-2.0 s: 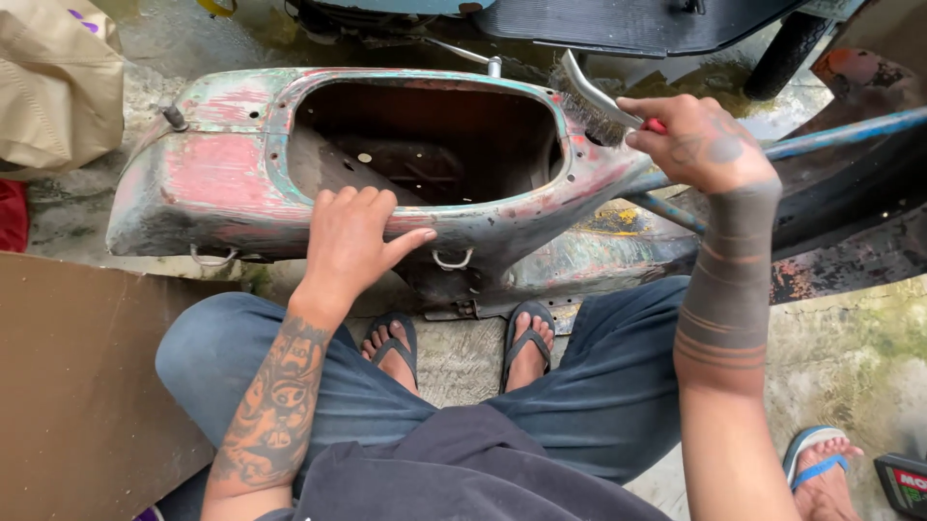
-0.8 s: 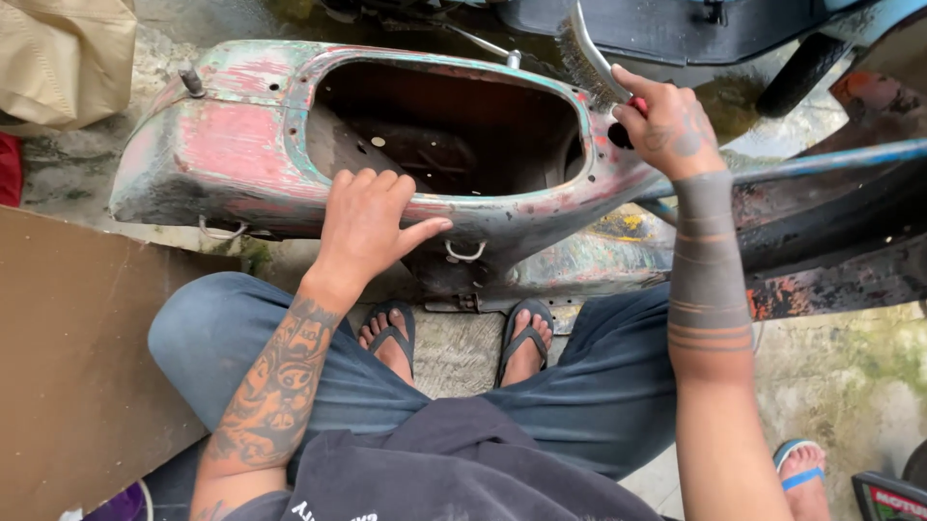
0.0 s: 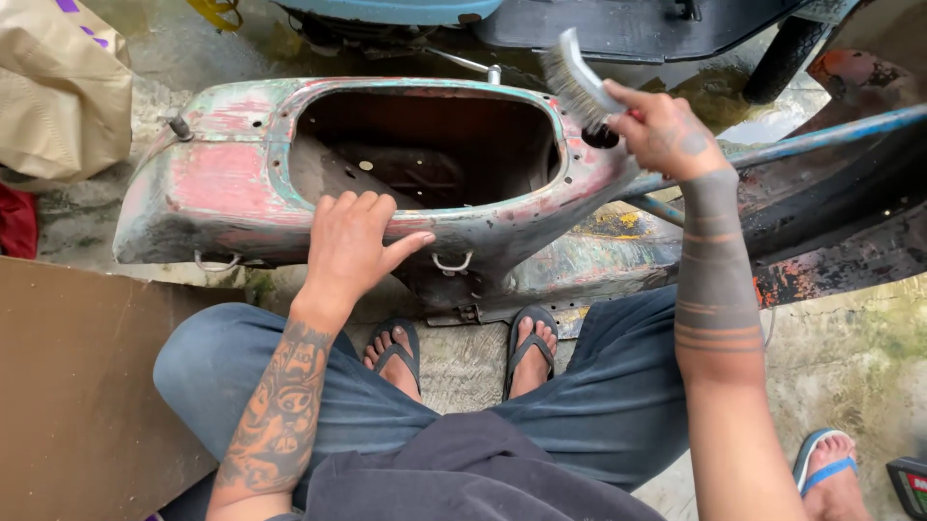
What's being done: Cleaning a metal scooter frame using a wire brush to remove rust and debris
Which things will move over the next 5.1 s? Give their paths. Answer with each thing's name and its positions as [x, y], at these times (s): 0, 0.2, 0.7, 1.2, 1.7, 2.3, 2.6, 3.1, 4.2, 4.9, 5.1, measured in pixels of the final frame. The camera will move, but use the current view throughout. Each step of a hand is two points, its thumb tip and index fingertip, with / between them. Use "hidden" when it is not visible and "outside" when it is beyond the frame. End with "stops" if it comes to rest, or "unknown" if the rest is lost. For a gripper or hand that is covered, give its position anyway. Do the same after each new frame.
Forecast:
wire brush with red handle: [603, 98] [590, 107] [664, 60] [667, 83] [634, 97] [684, 130] [686, 133] [629, 170] [659, 127] [594, 108] [609, 82]
right hand: [615, 119]/[608, 81] [608, 128]/[597, 88] [671, 78]/[665, 89] [686, 61]/[695, 98] [637, 77]/[649, 111] [696, 108]/[708, 145] [691, 116]/[709, 155] [642, 141]/[656, 172] [664, 103]/[677, 134] [604, 78]/[624, 110] [608, 61]/[622, 93]

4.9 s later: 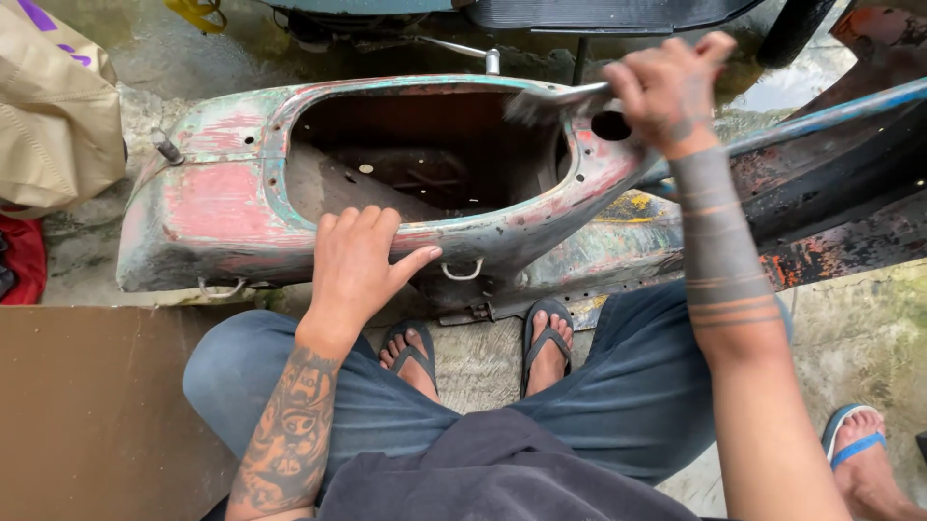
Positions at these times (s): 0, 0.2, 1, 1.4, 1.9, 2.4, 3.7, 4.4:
wire brush with red handle: [600, 93] [614, 63] [553, 90] [751, 51] [785, 56] [770, 62] [741, 59] [741, 54]
left hand: [437, 251]/[386, 241] [436, 252]/[388, 239] [434, 253]/[388, 241] [443, 249]/[398, 224] [508, 113]/[550, 74] [509, 115]/[548, 87] [524, 111]/[577, 94] [527, 110]/[576, 87]
right hand: [609, 60]/[633, 92] [612, 40]/[629, 74] [576, 65]/[578, 80] [787, 35]/[765, 69] [791, 52]/[795, 68] [771, 65]/[783, 75] [735, 64]/[760, 67] [733, 65]/[760, 66]

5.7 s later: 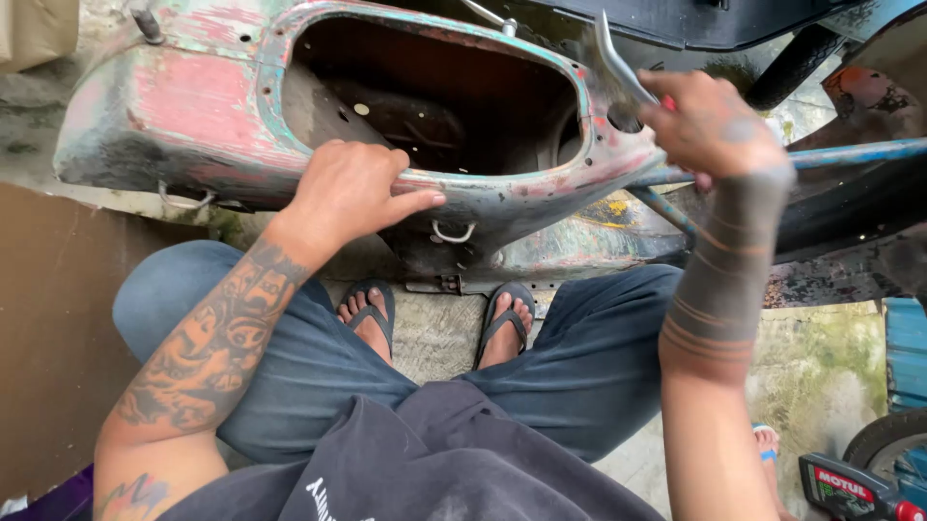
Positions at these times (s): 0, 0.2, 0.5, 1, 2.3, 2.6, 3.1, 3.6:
wire brush with red handle: [637, 90] [602, 47] [614, 93] [624, 62] [651, 95] [645, 90] [643, 98] [599, 49]
right hand: [650, 107]/[621, 90] [616, 76]/[611, 46] [627, 104]/[615, 91] [632, 85]/[622, 64] [655, 113]/[640, 89] [652, 104]/[632, 66] [656, 118]/[637, 82] [620, 84]/[605, 46]

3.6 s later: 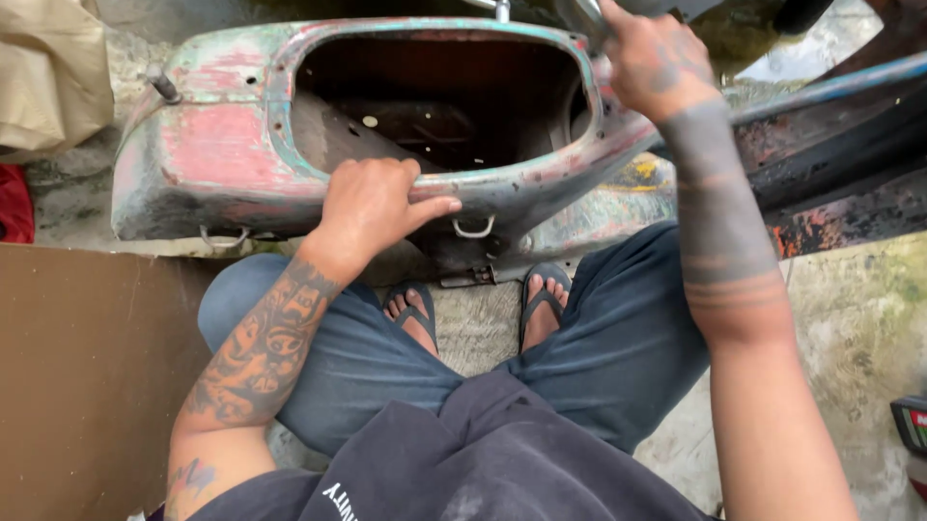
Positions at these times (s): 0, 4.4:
right hand: [618, 47]/[598, 10] [583, 50]/[605, 57]

